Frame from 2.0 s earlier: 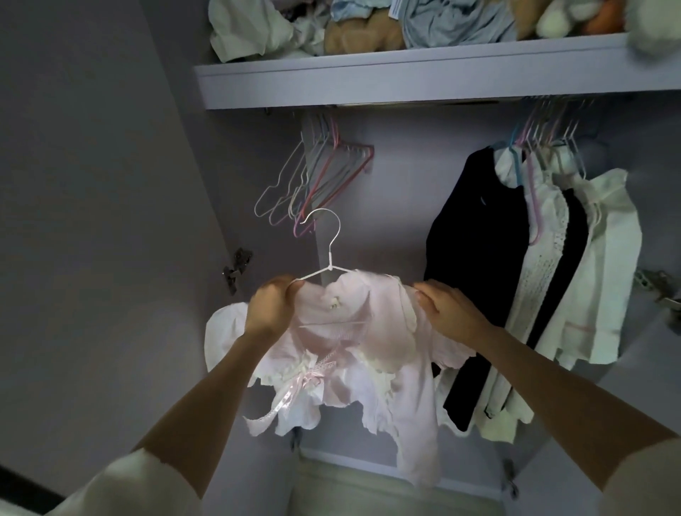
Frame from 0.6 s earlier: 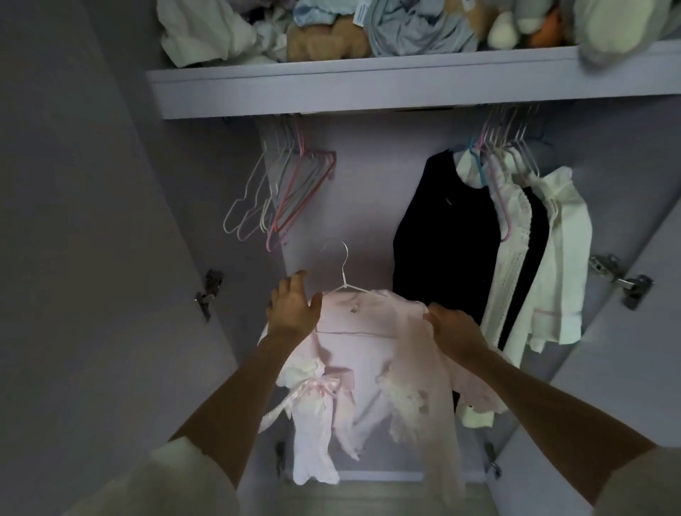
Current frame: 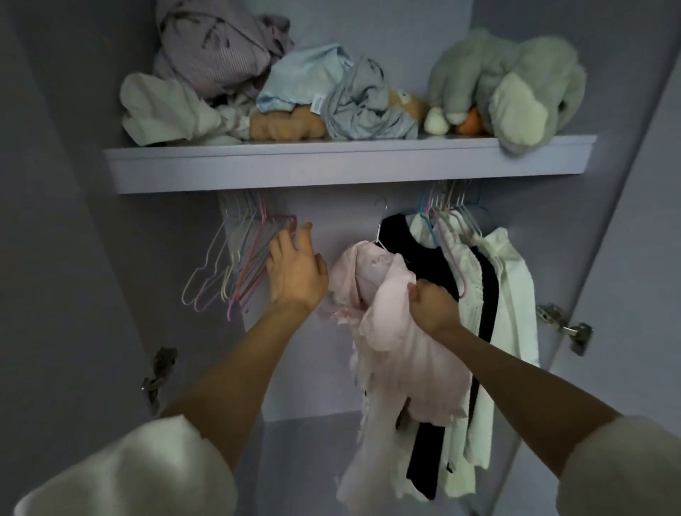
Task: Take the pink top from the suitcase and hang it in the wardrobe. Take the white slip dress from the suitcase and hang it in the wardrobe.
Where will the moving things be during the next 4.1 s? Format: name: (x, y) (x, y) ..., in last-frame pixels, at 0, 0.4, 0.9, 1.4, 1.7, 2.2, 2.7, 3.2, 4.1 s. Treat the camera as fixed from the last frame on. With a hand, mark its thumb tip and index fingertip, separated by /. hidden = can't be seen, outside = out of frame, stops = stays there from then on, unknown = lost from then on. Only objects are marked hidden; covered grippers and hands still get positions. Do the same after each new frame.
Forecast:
pink top with ribbon: (392, 340) (401, 289) (407, 285) stops
white wire hanger: (379, 239) (406, 200) (417, 206) stops
left hand: (314, 251)/(301, 222) (343, 213)/(351, 164) (344, 215)/(349, 160) (338, 279)/(330, 238) (313, 429)/(296, 391) outside outside outside outside
right hand: (412, 279)/(420, 291) (431, 244)/(432, 255) (429, 244)/(436, 245) (410, 298)/(408, 280) (376, 418)/(366, 406) outside outside outside outside

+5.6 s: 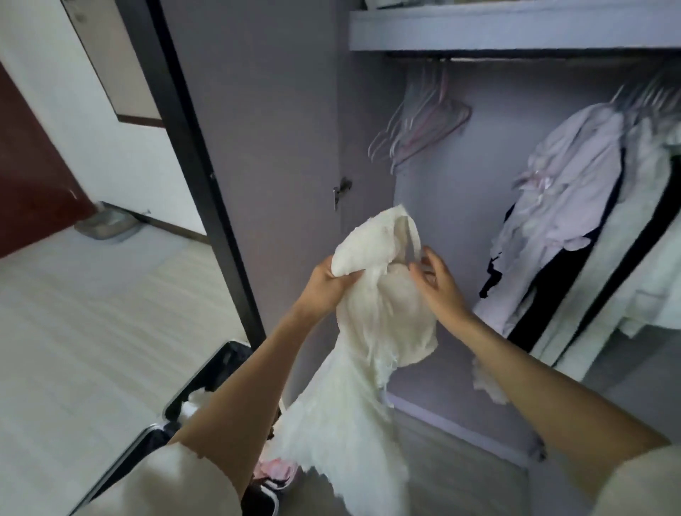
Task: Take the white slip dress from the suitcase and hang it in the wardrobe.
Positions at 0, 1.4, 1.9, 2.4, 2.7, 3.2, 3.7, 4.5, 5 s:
white slip dress: (372, 330) (435, 247) (365, 222) (361, 206) (360, 209) (385, 210) (401, 231) (441, 279) (429, 289)
pink plastic hanger: (426, 122) (426, 122) (426, 122) (427, 118) (444, 122) (505, 129) (470, 154) (457, 203) (451, 216)
left hand: (364, 269)/(369, 264) (460, 211)/(441, 193) (373, 164)/(349, 164) (366, 148)/(346, 141) (364, 149)/(345, 145) (398, 154)/(375, 148) (410, 174)/(386, 185) (458, 243)/(440, 231) (441, 268)/(435, 246)
right hand: (405, 264)/(419, 247) (482, 199)/(469, 186) (435, 181)/(426, 175) (380, 160)/(377, 168) (421, 160)/(414, 165) (482, 151)/(472, 160) (462, 204)/(453, 213) (488, 266)/(486, 258) (471, 260)/(471, 253)

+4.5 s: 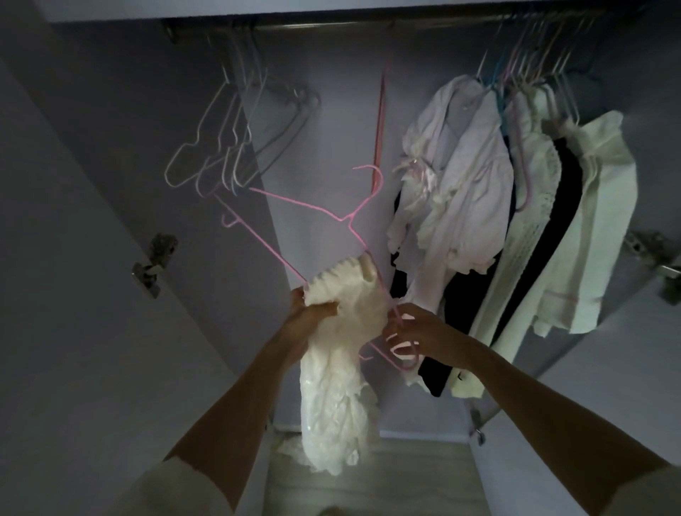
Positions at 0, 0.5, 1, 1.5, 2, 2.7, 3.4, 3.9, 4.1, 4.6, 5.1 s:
white slip dress: (340, 335) (327, 353) (335, 402) (337, 411) (328, 399) (303, 390) (276, 389) (267, 377) (263, 354) (289, 334) (308, 315)
pink plastic hanger: (330, 250) (327, 268) (370, 313) (360, 328) (364, 331) (369, 275) (345, 298) (331, 287) (332, 254) (347, 207) (314, 148)
left hand: (345, 308)/(320, 288) (333, 347)/(318, 312) (330, 398)/(332, 374) (329, 395)/(337, 379) (310, 360)/(320, 358) (302, 294)/(310, 295) (229, 281)/(242, 282) (237, 259)/(239, 272) (233, 213)/(242, 230) (258, 190)/(249, 186) (307, 234)/(303, 230)
right hand: (390, 329)/(385, 319) (368, 318)/(366, 316) (381, 348)/(370, 339) (382, 367)/(363, 353) (390, 363)/(377, 360) (383, 313)/(387, 316) (396, 284)/(401, 312) (366, 278)/(374, 300) (366, 241)/(370, 273) (399, 185)/(394, 213) (375, 123)/(362, 180)

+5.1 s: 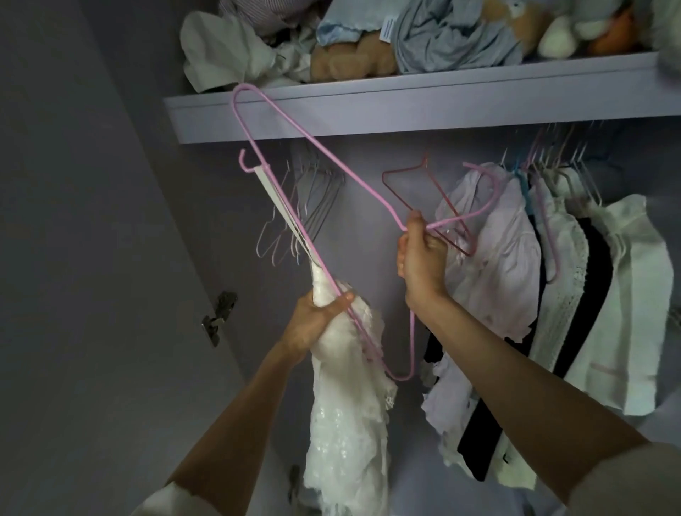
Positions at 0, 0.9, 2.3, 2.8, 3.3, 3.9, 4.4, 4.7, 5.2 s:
white slip dress: (349, 372) (321, 373) (328, 384) (348, 381) (355, 381) (363, 378) (376, 378) stops
pink plastic hanger: (362, 229) (298, 229) (311, 257) (311, 258) (322, 249) (321, 261) stops
left hand: (352, 298)/(348, 294) (300, 278)/(307, 291) (308, 305)/(315, 314) (324, 297)/(342, 305) (341, 300)/(343, 298) (346, 295)/(346, 297) (354, 296)/(352, 295) stops
right hand: (411, 210)/(401, 256) (376, 377)/(374, 374) (420, 319)/(415, 322) (387, 340)/(385, 352) (428, 314)/(416, 324) (443, 358)/(444, 367) (434, 352)/(442, 363) (450, 332)/(438, 319) (425, 337)/(419, 331)

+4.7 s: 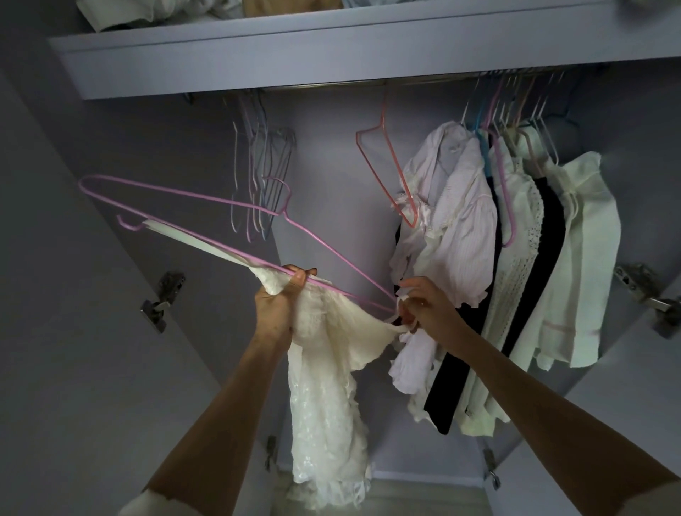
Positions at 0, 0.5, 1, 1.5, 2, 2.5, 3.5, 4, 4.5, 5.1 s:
white slip dress: (328, 356) (329, 354) (333, 352) (335, 358) (333, 373) (353, 400) (349, 420) (340, 427) (375, 442) (382, 432)
pink plastic hanger: (266, 236) (268, 234) (273, 238) (279, 246) (304, 234) (303, 246) (347, 242) (338, 260) (341, 312) (391, 295)
left hand: (306, 273)/(304, 273) (307, 271)/(307, 271) (311, 268)/(309, 267) (303, 271)/(305, 268) (301, 291)/(297, 296) (314, 328)/(285, 311) (371, 339)/(373, 338) (338, 337)/(345, 344) (353, 287)/(359, 286) (418, 282)/(421, 277)
right hand: (408, 301)/(397, 288) (383, 308)/(377, 302) (377, 282)/(368, 282) (392, 305)/(388, 321) (422, 267)/(420, 287) (411, 270)/(416, 293) (409, 272)/(402, 285) (430, 278)/(427, 297) (442, 332)/(437, 349) (435, 312)/(429, 316)

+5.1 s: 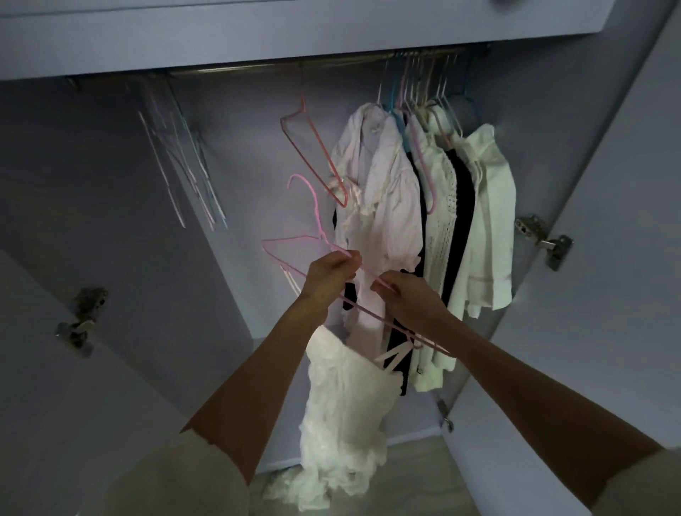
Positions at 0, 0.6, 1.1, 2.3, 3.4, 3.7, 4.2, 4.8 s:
white slip dress: (346, 399) (298, 336) (339, 331) (332, 279) (356, 390) (358, 379) (385, 379) (333, 321)
pink plastic hanger: (335, 271) (334, 182) (377, 180) (408, 183) (371, 277) (371, 268) (389, 276) (352, 194)
red wire hanger: (313, 154) (313, 154) (313, 154) (313, 154) (313, 154) (304, 146) (293, 133) (309, 141)
white lace garment: hidden (302, 429) (295, 440) (303, 356) (286, 383) stops
left hand: (359, 255)/(361, 250) (305, 314)/(237, 292) (337, 294)/(348, 302) (336, 255)/(313, 222) (308, 238)/(305, 218) (342, 187)/(349, 153) (329, 202)/(339, 187) (285, 197)/(297, 184)
right hand: (377, 280)/(373, 286) (425, 225)/(416, 229) (446, 232)/(437, 234) (442, 233)/(434, 240) (381, 282)/(374, 289) (390, 276)/(384, 282) (410, 289)/(405, 292) (364, 199)/(355, 196)

